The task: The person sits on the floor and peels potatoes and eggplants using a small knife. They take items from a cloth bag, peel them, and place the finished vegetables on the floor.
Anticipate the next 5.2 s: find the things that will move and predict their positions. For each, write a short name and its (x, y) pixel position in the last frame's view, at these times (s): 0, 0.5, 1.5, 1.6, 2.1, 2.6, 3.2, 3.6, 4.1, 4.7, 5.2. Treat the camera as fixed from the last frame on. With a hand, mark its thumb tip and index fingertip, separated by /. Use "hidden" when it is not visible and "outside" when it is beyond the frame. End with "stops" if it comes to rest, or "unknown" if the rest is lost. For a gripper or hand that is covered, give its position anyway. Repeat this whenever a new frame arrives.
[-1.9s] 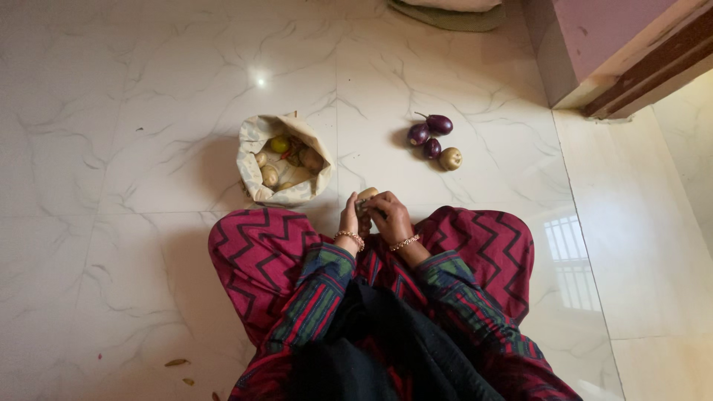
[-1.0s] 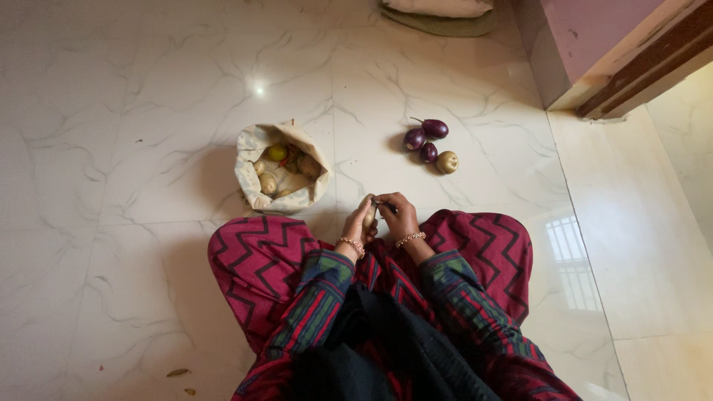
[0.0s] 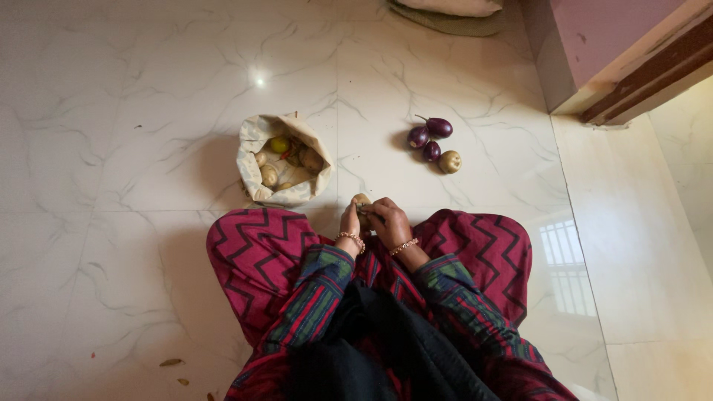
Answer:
large oval brown potato: (361, 208) (361, 208) (367, 212) (371, 212) (372, 212) (372, 212) (369, 212) (369, 211) (372, 212) (381, 216) (379, 215)
small dark green scraper: (365, 209) (366, 207) (371, 203) (376, 199) (380, 198) (379, 199) (376, 201) (376, 201) (378, 201) (388, 196) (386, 198)
left hand: (352, 198)/(366, 206) (352, 199)/(366, 207) (355, 198)/(370, 208) (359, 198)/(374, 209) (360, 198)/(375, 210) (360, 199)/(375, 209) (361, 196)/(369, 203) (363, 199)/(370, 205) (367, 201)/(372, 207) (377, 204)/(382, 210) (376, 204)/(381, 210)
right hand: (372, 216)/(367, 207) (373, 215)/(368, 206) (376, 210)/(372, 201) (380, 205)/(378, 197) (383, 203)/(382, 195) (383, 204)/(381, 195) (380, 207)/(378, 199) (379, 207)/(378, 199) (382, 206)/(380, 197) (389, 200)/(389, 193) (389, 202)/(389, 194)

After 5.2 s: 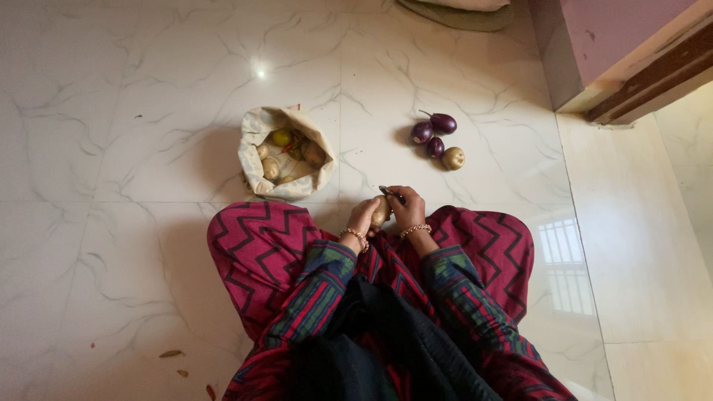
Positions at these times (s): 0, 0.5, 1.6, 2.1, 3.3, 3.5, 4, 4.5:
large oval brown potato: (380, 209) (381, 209) (372, 206) (365, 202) (372, 208) (371, 207) (374, 206) (365, 198)
small dark green scraper: (388, 192) (387, 191) (382, 196) (380, 198) (381, 195) (379, 198) (386, 194) (380, 205)
left hand: (377, 198)/(381, 204) (377, 198)/(381, 206) (370, 197)/(371, 199) (361, 195)/(365, 193) (369, 200)/(371, 200) (364, 198)/(366, 196) (369, 197)/(371, 196) (363, 191)/(361, 194)

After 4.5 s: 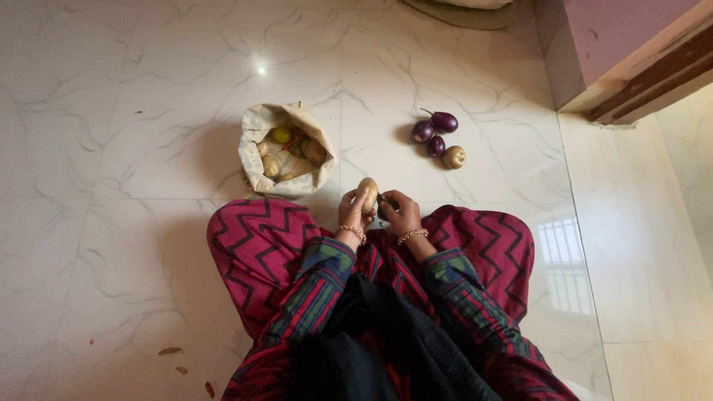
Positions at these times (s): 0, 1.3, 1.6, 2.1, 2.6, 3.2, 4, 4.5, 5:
large oval brown potato: (367, 195) (368, 199) (369, 199) (376, 202) (380, 200) (379, 195) stops
small dark green scraper: (382, 203) (380, 198) (381, 198) (389, 194) stops
left hand: (365, 188)/(362, 191) (357, 189)/(371, 200) (358, 190)/(371, 200) (365, 189)/(377, 205) (365, 188)/(380, 209) (369, 189)/(380, 202) stops
right hand: (383, 202)/(384, 196) (381, 202)/(382, 194) (382, 201)/(382, 194) (390, 195)/(391, 190) (394, 190)/(391, 189) (391, 193)/(389, 192) stops

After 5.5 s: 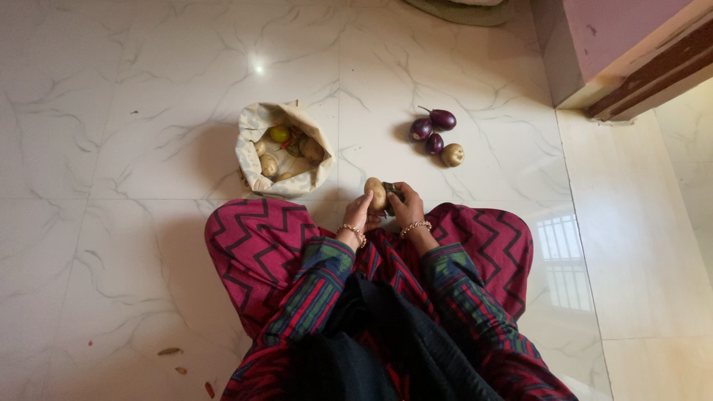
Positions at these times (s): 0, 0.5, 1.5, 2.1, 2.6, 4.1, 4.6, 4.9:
large oval brown potato: (375, 194) (385, 196) (479, 137) (477, 136) (468, 129) (458, 147) stops
small dark green scraper: (390, 190) (393, 181) (496, 134) (491, 134) (483, 131) (481, 151) (415, 157) (360, 173)
round pale yellow potato: (285, 176) (285, 176) (285, 176) (285, 176) (285, 176) (302, 155) (347, 163) (354, 171)
left hand: (370, 191)/(379, 198) (379, 205)/(382, 206) (296, 158)/(352, 134) (278, 147)/(268, 139) (289, 154)/(273, 133) (308, 167)/(302, 153) (337, 168)/(350, 159) (349, 177)/(362, 173)
right hand: (390, 193)/(392, 188) (392, 187)/(390, 182) (479, 135)/(494, 133) (476, 138)/(493, 130) (467, 138)/(484, 129) (483, 153)/(483, 146) (421, 155)/(424, 146) (365, 181)/(365, 174)

